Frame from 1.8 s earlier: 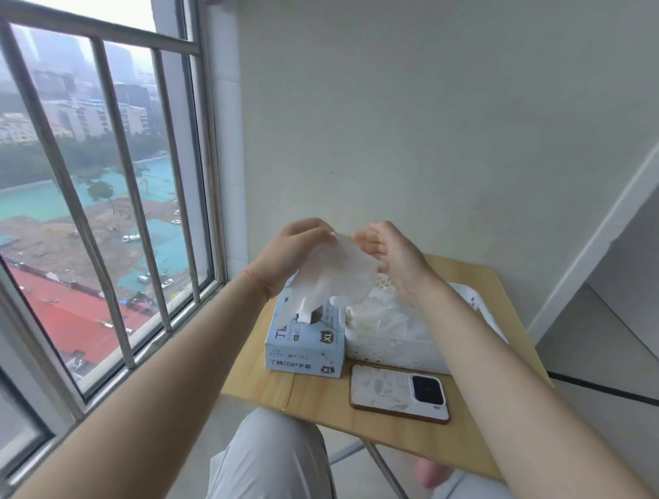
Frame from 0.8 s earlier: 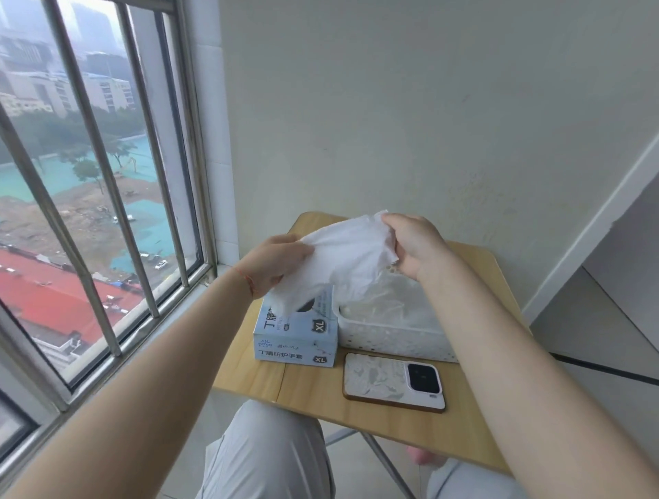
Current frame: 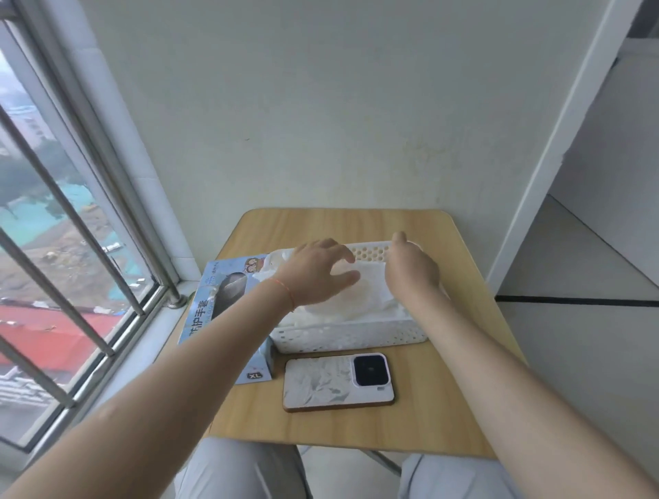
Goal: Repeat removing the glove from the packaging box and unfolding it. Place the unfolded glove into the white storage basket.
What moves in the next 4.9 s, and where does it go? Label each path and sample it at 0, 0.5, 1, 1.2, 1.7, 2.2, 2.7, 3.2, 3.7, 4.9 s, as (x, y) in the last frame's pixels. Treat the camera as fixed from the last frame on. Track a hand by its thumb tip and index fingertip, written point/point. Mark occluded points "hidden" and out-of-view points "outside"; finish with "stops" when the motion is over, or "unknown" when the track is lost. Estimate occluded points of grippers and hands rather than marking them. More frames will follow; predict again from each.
white disposable glove: (355, 290) (354, 293) (317, 295) (317, 295) (317, 295) (317, 295) (317, 295) (317, 295) (317, 295) hidden
white disposable glove: hidden hidden hidden hidden (184, 301) (141, 296) (160, 298) (141, 286) (130, 272) (156, 340)
left hand: (356, 270)/(353, 257) (344, 319)/(337, 268) (304, 257)/(300, 239) (245, 285)/(226, 252) (243, 324)/(202, 270) (242, 324)/(199, 270) (209, 257)/(214, 260) (245, 323)/(204, 260) (244, 319)/(215, 330) (230, 257)/(242, 266)
right hand: (404, 257)/(403, 238) (409, 272)/(396, 249) (350, 239)/(346, 225) (263, 252)/(263, 256) (231, 278)/(230, 283) (236, 239)/(234, 246) (207, 268)/(224, 260) (232, 214)/(223, 220) (230, 201)/(225, 211) (234, 209)/(254, 221)

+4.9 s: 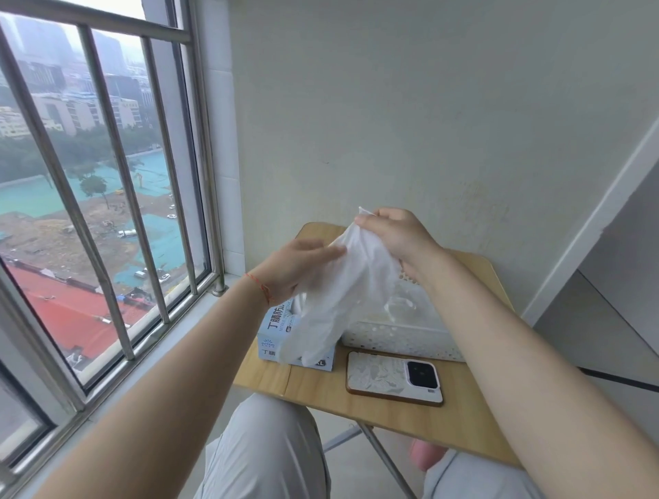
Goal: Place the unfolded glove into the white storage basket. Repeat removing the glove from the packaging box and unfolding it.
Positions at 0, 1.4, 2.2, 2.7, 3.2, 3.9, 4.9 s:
white disposable glove: (340, 288) (437, 301) (420, 293) (420, 293) (420, 293) (420, 293) hidden
white disposable glove: hidden (308, 297) (308, 297) (303, 295) (319, 258) (319, 304) (363, 290)
left hand: (343, 251)/(344, 261) (411, 326)/(405, 287) (316, 289)/(300, 261) (316, 318)/(293, 263) (318, 309)/(291, 256) (335, 246)/(326, 259) (341, 294)/(341, 300)
right hand: (354, 216)/(367, 228) (467, 297)/(454, 279) (331, 267)/(329, 273) (314, 270)/(310, 276) (337, 221)/(335, 226) (326, 228)/(327, 240) (393, 230)/(404, 235)

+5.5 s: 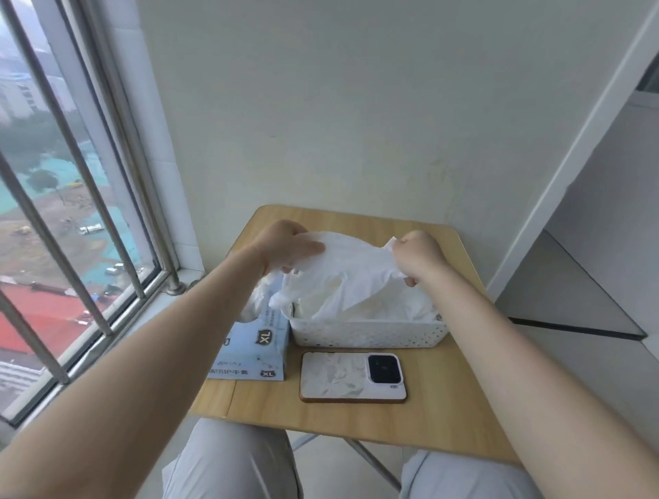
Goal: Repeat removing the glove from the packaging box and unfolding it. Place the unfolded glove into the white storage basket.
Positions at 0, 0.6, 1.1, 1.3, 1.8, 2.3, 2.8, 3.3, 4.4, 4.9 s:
white disposable glove: (338, 276) (380, 289) (379, 294) (377, 291) (377, 291) (377, 291) (377, 291) (377, 291) hidden hidden
white disposable glove: (257, 298) (257, 298) (257, 298) (257, 298) (236, 288) (226, 286) (234, 264) (217, 275) (299, 299) (274, 269)
left hand: (318, 245)/(310, 254) (373, 304)/(357, 267) (366, 320)/(350, 278) (373, 289)/(350, 261) (266, 317)/(241, 266) (267, 326)/(230, 265) (251, 290)/(240, 280) (254, 215)/(246, 231) (282, 289)/(268, 299) (261, 245)/(265, 250)
right hand: (399, 240)/(399, 262) (426, 272)/(413, 248) (432, 274)/(419, 272) (422, 255)/(413, 257) (260, 261)/(272, 275) (258, 239)/(262, 247) (286, 208)/(285, 212) (243, 226)/(252, 204) (311, 216)/(324, 235) (332, 204)/(340, 224)

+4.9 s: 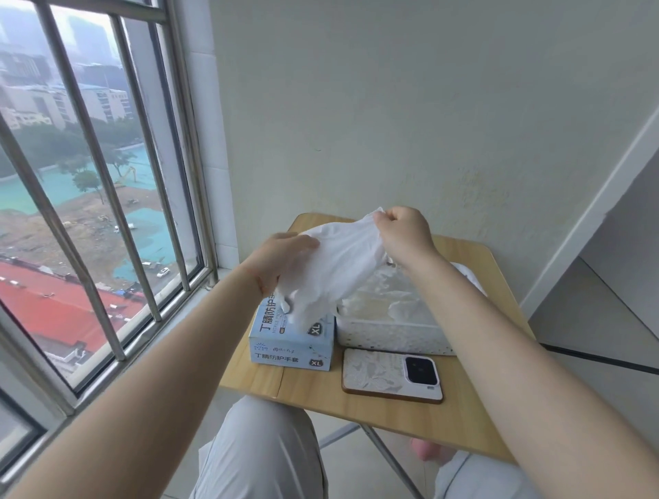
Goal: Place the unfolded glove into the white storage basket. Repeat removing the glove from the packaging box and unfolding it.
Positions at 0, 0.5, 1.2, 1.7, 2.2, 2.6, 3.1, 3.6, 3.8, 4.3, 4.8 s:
white disposable glove: (332, 265) (391, 281) (420, 296) (425, 298) (414, 301) (410, 299) stops
left hand: (315, 246)/(317, 251) (380, 258)/(370, 258) (399, 313)/(417, 276) (423, 293)/(413, 267) (414, 276)/(403, 255) (388, 325)/(388, 289) (388, 290)/(381, 271) (312, 315)/(292, 260) (312, 323)/(286, 260) (312, 321)/(284, 262) (301, 324)/(279, 262)
right hand: (381, 213)/(389, 231) (446, 257)/(459, 267) (469, 279)/(458, 270) (469, 292)/(460, 268) (436, 270)/(440, 260) (417, 328)/(416, 283) (408, 282)/(417, 266) (303, 275)/(300, 274) (303, 287)/(298, 279) (318, 248)/(316, 255) (295, 284)/(296, 288)

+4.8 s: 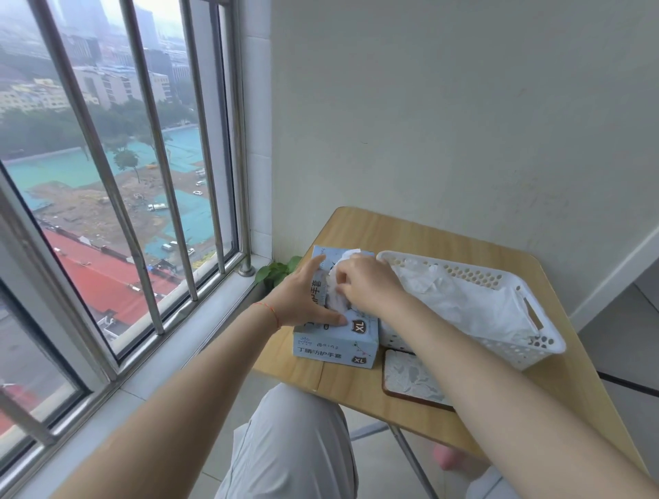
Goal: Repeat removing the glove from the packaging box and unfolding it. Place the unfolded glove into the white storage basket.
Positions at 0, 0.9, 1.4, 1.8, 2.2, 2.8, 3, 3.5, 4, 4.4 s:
white disposable glove: (338, 283) (383, 243) (392, 283) (394, 297) (412, 292) (418, 282) (445, 293) (476, 308) (470, 307) (482, 304)
left hand: (345, 320)/(324, 254) (379, 229)/(364, 231) (383, 262)/(387, 264) (403, 263)/(400, 261) (388, 290)/(387, 293) (390, 259)/(387, 265) (421, 263)/(415, 263) (478, 319)/(465, 284) (466, 333)/(448, 278) (364, 252)/(363, 236)
right hand: (340, 279)/(340, 283) (432, 177)/(395, 214) (419, 252)/(407, 237) (414, 246)/(401, 262) (443, 230)/(455, 235) (465, 244)/(479, 254) (501, 265)/(516, 277) (524, 295)/(514, 269) (515, 297)/(500, 291) (401, 257)/(395, 262)

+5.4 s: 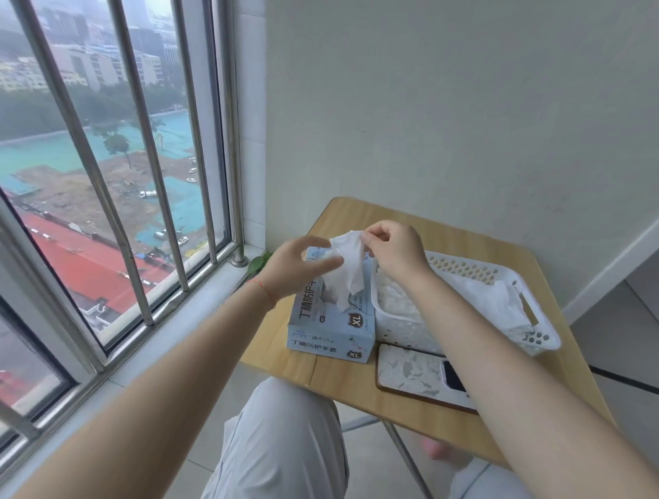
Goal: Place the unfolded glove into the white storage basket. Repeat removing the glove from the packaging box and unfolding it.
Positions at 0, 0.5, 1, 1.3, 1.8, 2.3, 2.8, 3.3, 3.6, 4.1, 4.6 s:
white disposable glove: (345, 265) (347, 271) (387, 231) (416, 251) (404, 282) (433, 278) (473, 301) (473, 304) (468, 301) stops
white disposable glove: hidden hidden (336, 277) (336, 277) (336, 277) (336, 277) (336, 277) (336, 277) (336, 277) (336, 273) (337, 261)
left hand: (342, 260)/(331, 242) (344, 225)/(348, 234) (329, 261)/(336, 268) (398, 248)/(389, 247) (372, 263)/(371, 273) (403, 241)/(404, 246) (470, 303)/(460, 275) (452, 326)/(443, 279) (459, 275)/(443, 262) (347, 292)/(329, 242) (344, 309)/(323, 252)
right hand: (365, 233)/(363, 238) (354, 240)/(360, 248) (422, 192)/(415, 206) (426, 197)/(410, 210) (439, 234)/(449, 234) (486, 252)/(493, 268) (500, 282)/(499, 275) (521, 299)/(500, 266) (515, 285)/(502, 281) (336, 266)/(349, 272) (363, 227)/(355, 232)

